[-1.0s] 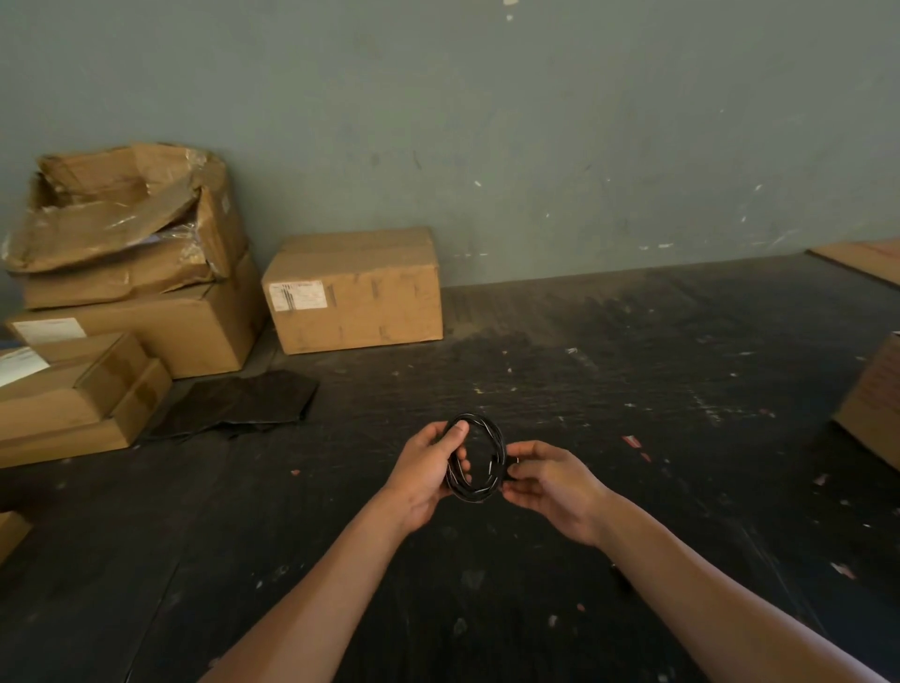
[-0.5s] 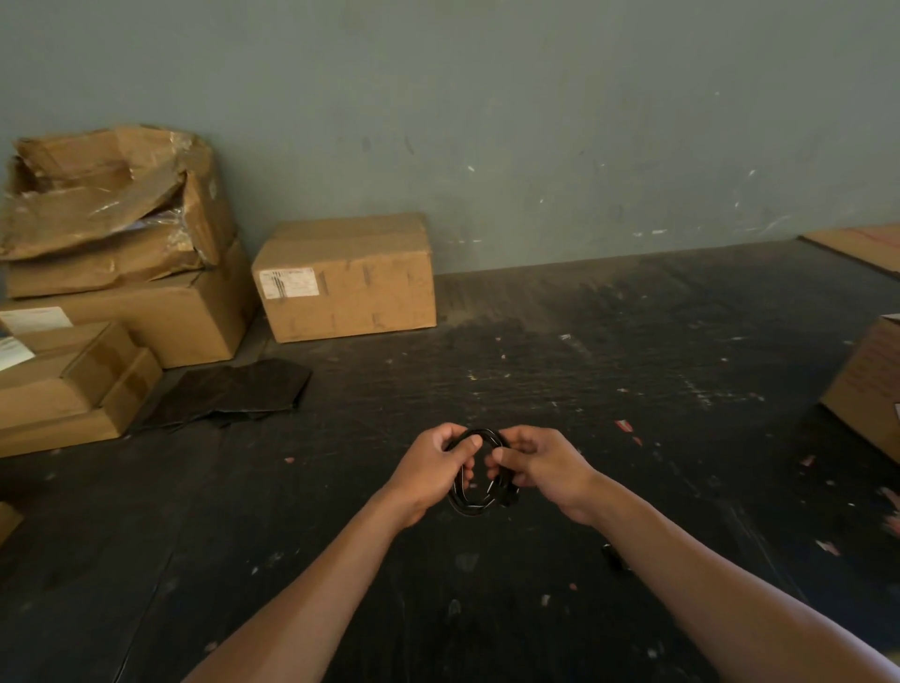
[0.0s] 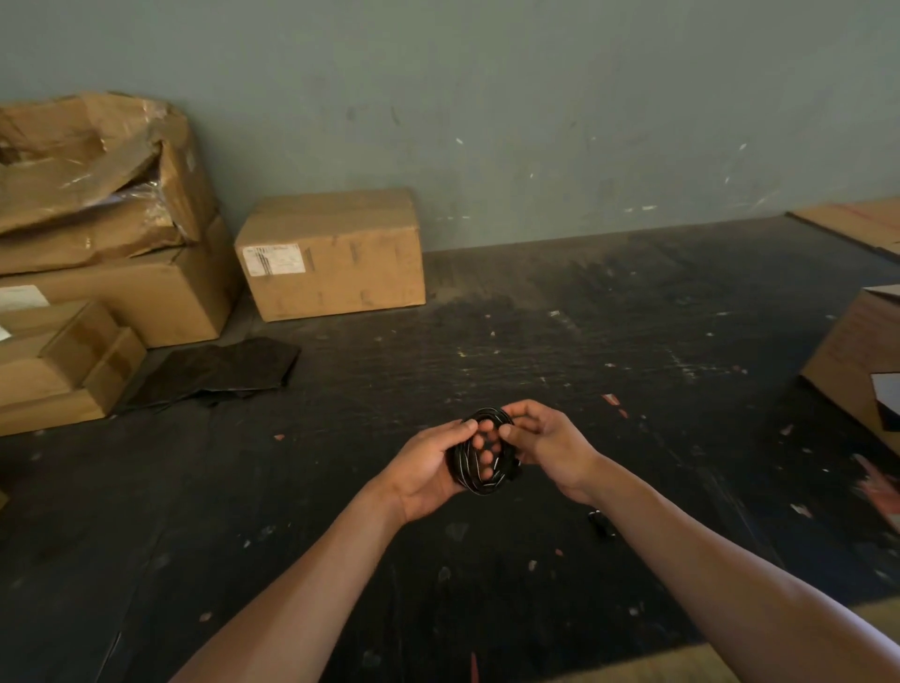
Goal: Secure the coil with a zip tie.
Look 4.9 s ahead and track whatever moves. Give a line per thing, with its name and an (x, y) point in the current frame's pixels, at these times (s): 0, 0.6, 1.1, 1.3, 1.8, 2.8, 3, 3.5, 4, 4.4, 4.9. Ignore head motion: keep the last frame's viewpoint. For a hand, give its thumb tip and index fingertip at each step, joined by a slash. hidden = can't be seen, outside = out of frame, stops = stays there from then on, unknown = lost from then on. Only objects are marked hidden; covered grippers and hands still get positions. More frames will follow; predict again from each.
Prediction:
coiled black cable: (482, 452) (467, 468) (467, 469) (458, 457) (453, 422) (416, 420) (443, 423) (452, 415) (446, 404) stops
small black tie strap: (600, 524) (602, 522) (531, 441) (496, 425) (472, 425) (441, 418) (459, 430) (461, 428) (466, 423) (468, 417) (475, 404)
left hand: (480, 426)/(497, 428) (466, 435)/(475, 446) (462, 430)/(479, 448) (477, 418)/(479, 434) (465, 413)/(467, 400) (425, 410)/(427, 396) (451, 417)/(454, 400) (460, 408)/(464, 395) (460, 402)/(459, 387) (460, 407)/(455, 392) (464, 399)/(460, 382)
right hand: (501, 431)/(493, 418) (597, 536)/(601, 502) (530, 456)/(531, 447) (502, 442)/(502, 418) (475, 418)/(468, 411) (474, 442)/(466, 443) (474, 401)/(469, 429) (463, 402)/(448, 430) (463, 404)/(477, 410) (477, 421)/(479, 392) (485, 420)/(478, 386)

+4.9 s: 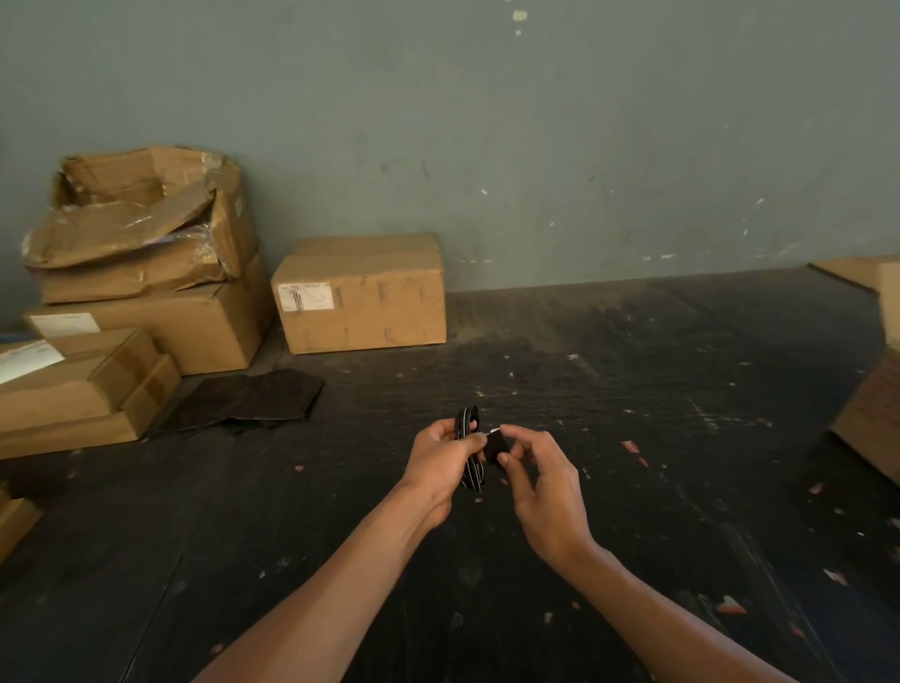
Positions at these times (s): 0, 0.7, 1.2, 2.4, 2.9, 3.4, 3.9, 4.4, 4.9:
coiled black cable: (470, 448) (466, 441) (478, 428) (502, 445) (491, 444) (475, 463) (483, 447) (482, 449) (475, 434)
small black tie strap: (495, 445) (493, 452) (501, 465) (497, 427) (486, 423) (489, 429) (502, 439) (501, 438) (451, 458)
left hand: (483, 439)/(479, 422) (477, 435)/(476, 416) (491, 440)/(490, 417) (499, 447)/(489, 398) (481, 428)/(462, 382) (481, 438)/(480, 421) (493, 449)/(486, 410) (492, 443)/(490, 415) (448, 440)/(457, 437)
right hand: (504, 462)/(497, 427) (504, 444)/(498, 441) (493, 469)/(476, 463) (508, 449)/(525, 433) (503, 462)/(508, 435) (501, 450)/(484, 436) (501, 445)/(509, 420) (502, 435)/(501, 436) (514, 432)/(502, 415)

